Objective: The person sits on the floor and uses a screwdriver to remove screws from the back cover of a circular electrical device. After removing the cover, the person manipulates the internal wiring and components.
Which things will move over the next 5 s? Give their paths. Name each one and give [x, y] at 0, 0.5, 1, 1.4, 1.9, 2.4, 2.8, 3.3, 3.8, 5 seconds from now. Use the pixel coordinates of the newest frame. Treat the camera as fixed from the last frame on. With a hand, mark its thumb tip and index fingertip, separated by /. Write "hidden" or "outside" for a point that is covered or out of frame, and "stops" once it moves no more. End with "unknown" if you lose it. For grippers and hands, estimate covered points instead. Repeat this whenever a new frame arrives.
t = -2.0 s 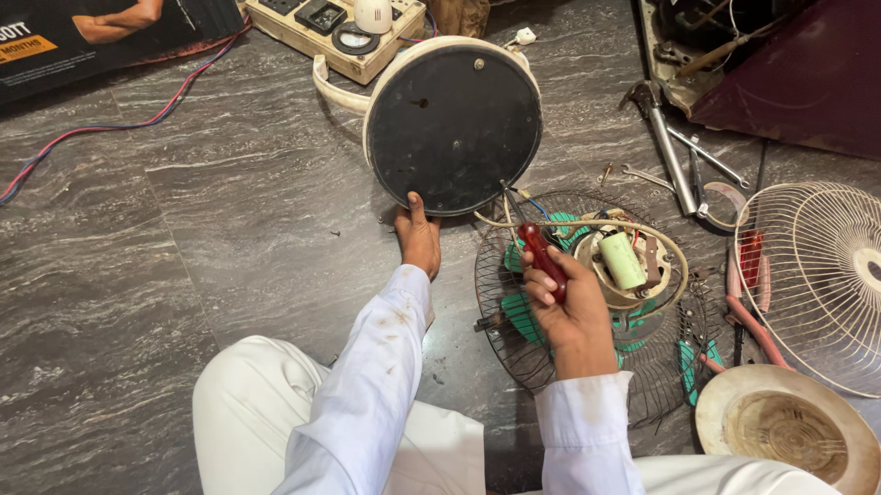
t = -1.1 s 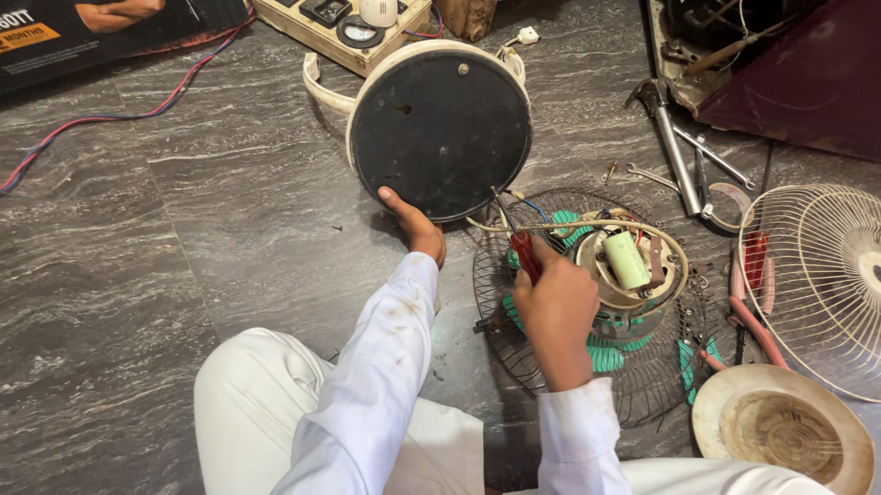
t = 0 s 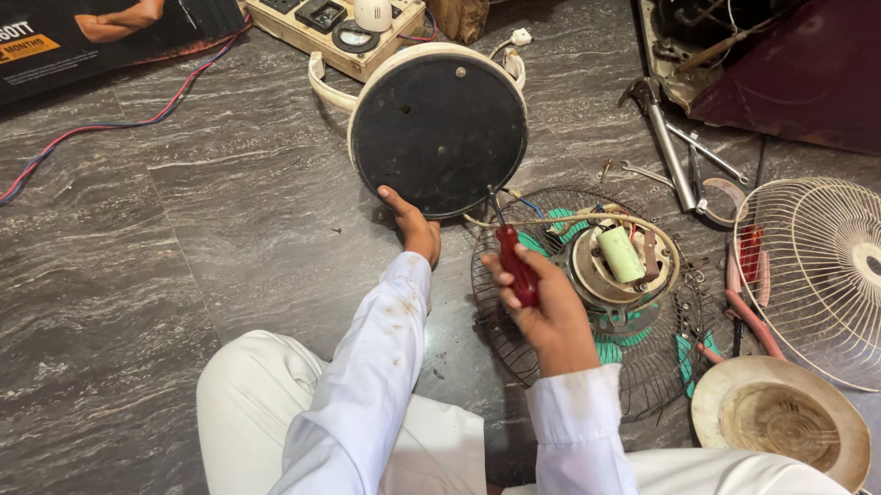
red-handled screwdriver: [509, 247] [501, 243] [502, 245] [517, 253] [496, 247] [512, 249] [524, 236] [519, 234] [518, 228] [529, 235]
right hand: [519, 247]/[511, 247] [490, 258]/[515, 239] [492, 259]/[513, 239] [503, 258]/[519, 241] [488, 260]/[509, 231] [506, 270]/[517, 237] [534, 255]/[548, 239] [522, 261]/[526, 245] [513, 261]/[534, 226] [536, 244]/[574, 227]

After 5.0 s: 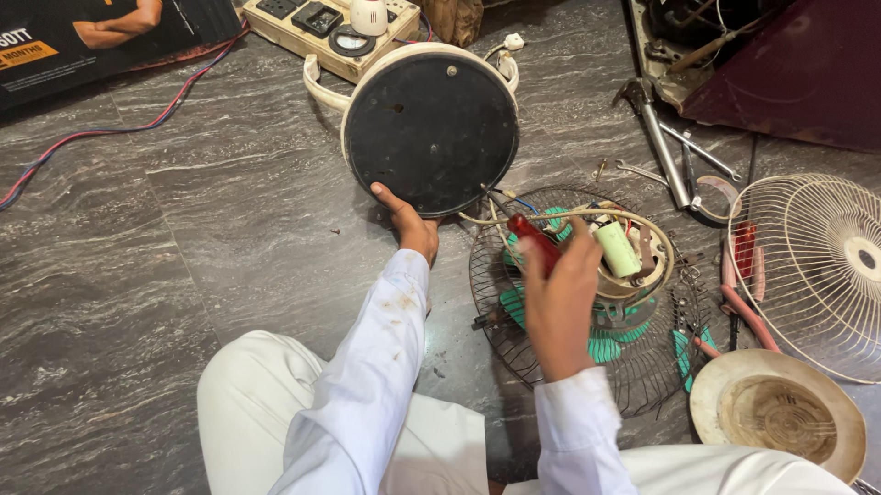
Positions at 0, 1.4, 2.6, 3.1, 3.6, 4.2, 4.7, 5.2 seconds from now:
red-handled screwdriver: [526, 232] [527, 231] [441, 356] [441, 356] [441, 356] [456, 339] [509, 207] [511, 173]
round cream fan base with black cover: [431, 133] [433, 133] [440, 135] [446, 135] stops
small metal screw: [483, 187] [483, 187] [487, 188] [493, 187] [435, 216] [350, 258] stops
left hand: [368, 185]/[395, 188] [370, 186]/[394, 190] [378, 189]/[407, 185] [383, 189]/[410, 188] [414, 216]/[395, 219] [399, 182]/[400, 185] [499, 169]/[521, 195] [506, 163]/[511, 197]
right hand: [532, 241]/[570, 223] [527, 237]/[542, 228] [485, 187]/[498, 194] [488, 202]/[495, 197] [363, 238]/[374, 231] [449, 316]/[464, 312] [520, 169]/[514, 176] [524, 99]/[521, 102]

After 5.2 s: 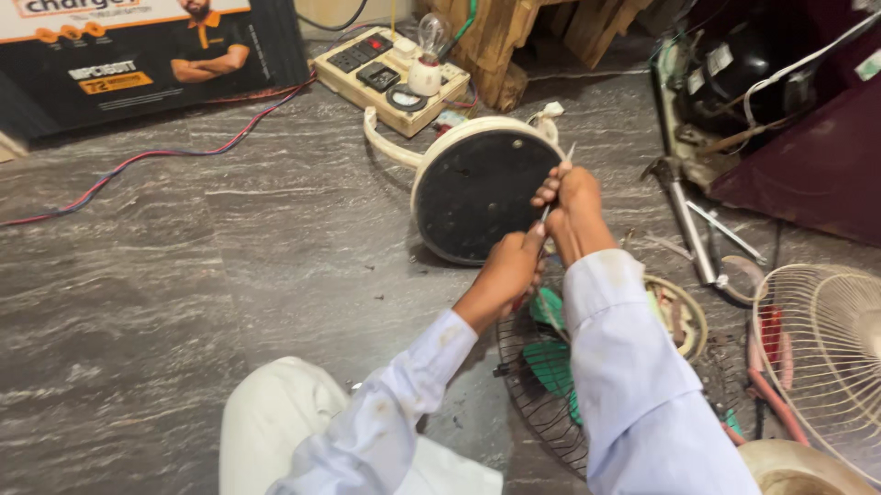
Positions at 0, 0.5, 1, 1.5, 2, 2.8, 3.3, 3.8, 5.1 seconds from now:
red-handled screwdriver: [541, 234] [514, 213] [540, 244] [496, 217] [516, 246] [577, 251] [586, 268] [568, 295] [534, 225]
left hand: [537, 224]/[538, 256] [513, 211]/[503, 236] [556, 239]/[541, 253] [529, 232]/[481, 226] [541, 265]/[503, 251] [584, 273]/[561, 228] [576, 272]/[582, 296] [566, 269]/[574, 290] [535, 163]/[489, 118]
right hand: [557, 167]/[555, 169] [550, 143]/[541, 154] [776, 84]/[751, 111] [548, 231]/[550, 224] [567, 250]/[552, 240] [689, 110]/[671, 97] [671, 114]/[656, 141] [636, 157]/[616, 187] [550, 246]/[514, 252]

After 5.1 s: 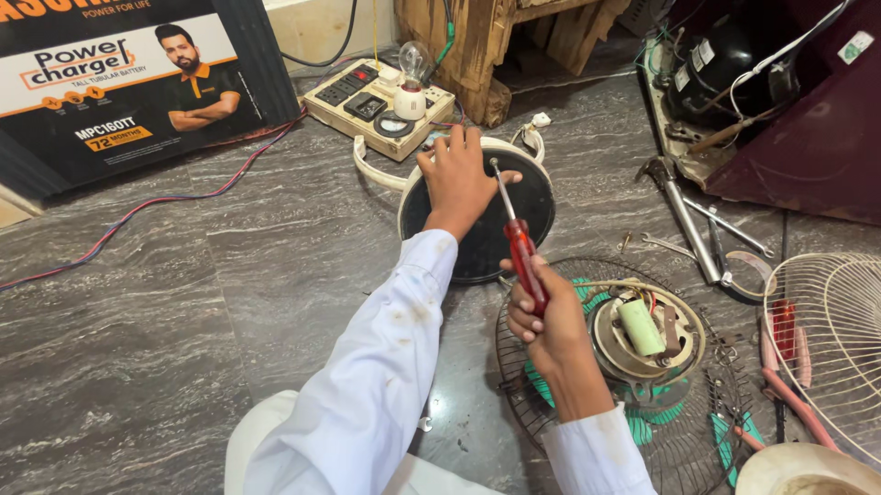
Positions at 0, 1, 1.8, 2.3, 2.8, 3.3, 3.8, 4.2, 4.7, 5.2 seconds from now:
red-handled screwdriver: [519, 241] [508, 240] [512, 234] [517, 218] [543, 218] [522, 213] [531, 207] [535, 207] [526, 208] [539, 202]
right hand: [539, 259]/[505, 267] [530, 260]/[500, 270] [535, 247]/[508, 259] [528, 226]/[516, 242] [553, 238]/[554, 219] [522, 255]/[546, 208] [535, 235]/[543, 223] [544, 226]/[548, 206] [530, 238]/[538, 220] [555, 228]/[566, 205]

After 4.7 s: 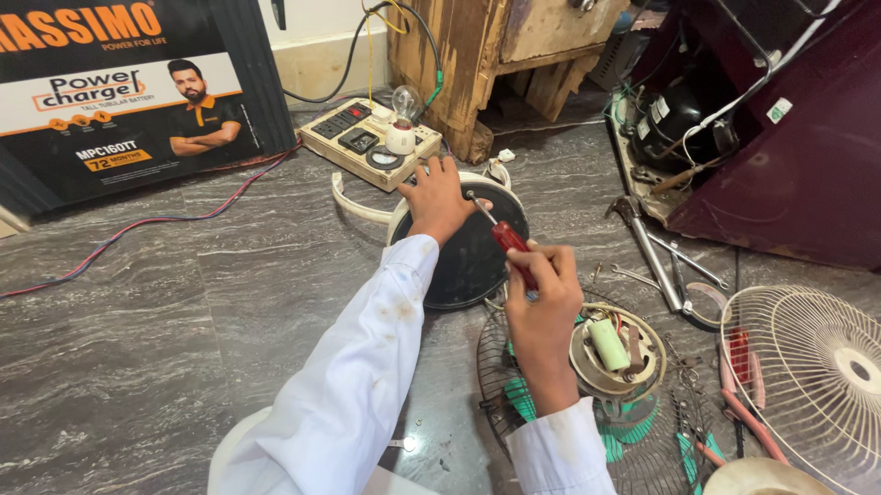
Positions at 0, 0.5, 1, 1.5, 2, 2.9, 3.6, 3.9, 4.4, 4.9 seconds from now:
red-handled screwdriver: [507, 238] [518, 232] [516, 231] [518, 236] [522, 227] [512, 250] [505, 253] [501, 254] [506, 241] [507, 239]
right hand: [510, 264]/[517, 249] [532, 256]/[542, 236] [527, 246]/[528, 235] [521, 244]/[543, 225] [534, 236]/[548, 232] [536, 266]/[532, 259] [523, 269]/[525, 269] [518, 274]/[521, 265] [517, 259]/[523, 246] [514, 252]/[531, 233]

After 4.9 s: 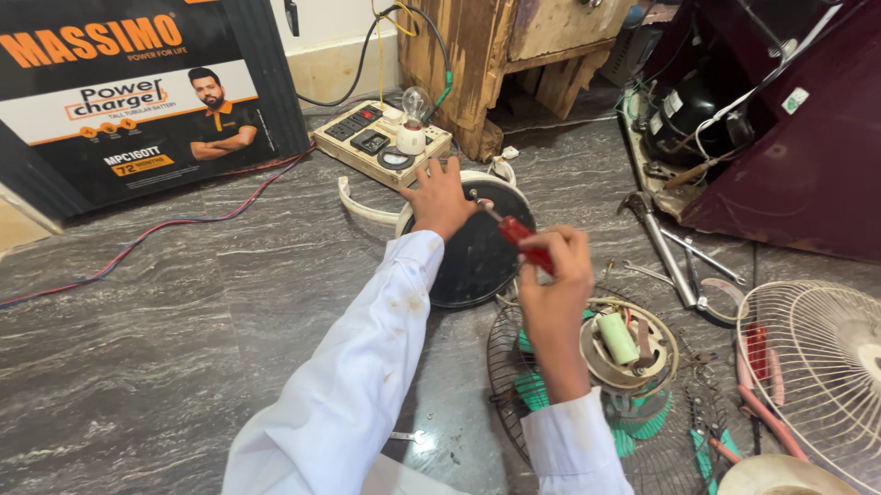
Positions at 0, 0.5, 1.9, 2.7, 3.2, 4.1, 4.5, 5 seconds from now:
red-handled screwdriver: [516, 234] [513, 245] [515, 237] [527, 231] [536, 258] [409, 409] stops
small metal screw: [474, 193] [474, 193] [474, 193] [474, 193] [474, 193] [479, 197] [475, 196] [456, 289]
left hand: [488, 206]/[451, 163] [495, 208]/[450, 167] [495, 203]/[449, 165] [494, 205]/[451, 166] [495, 208]/[451, 166] [464, 231]/[457, 166] [463, 227]/[459, 169] [486, 194]/[452, 160]
right hand: [523, 247]/[540, 228] [532, 267]/[537, 256] [512, 262]/[539, 237] [551, 248]/[555, 241] [556, 288]/[557, 270] [476, 188]/[477, 204] [473, 204]/[482, 201] [450, 306]/[456, 301]

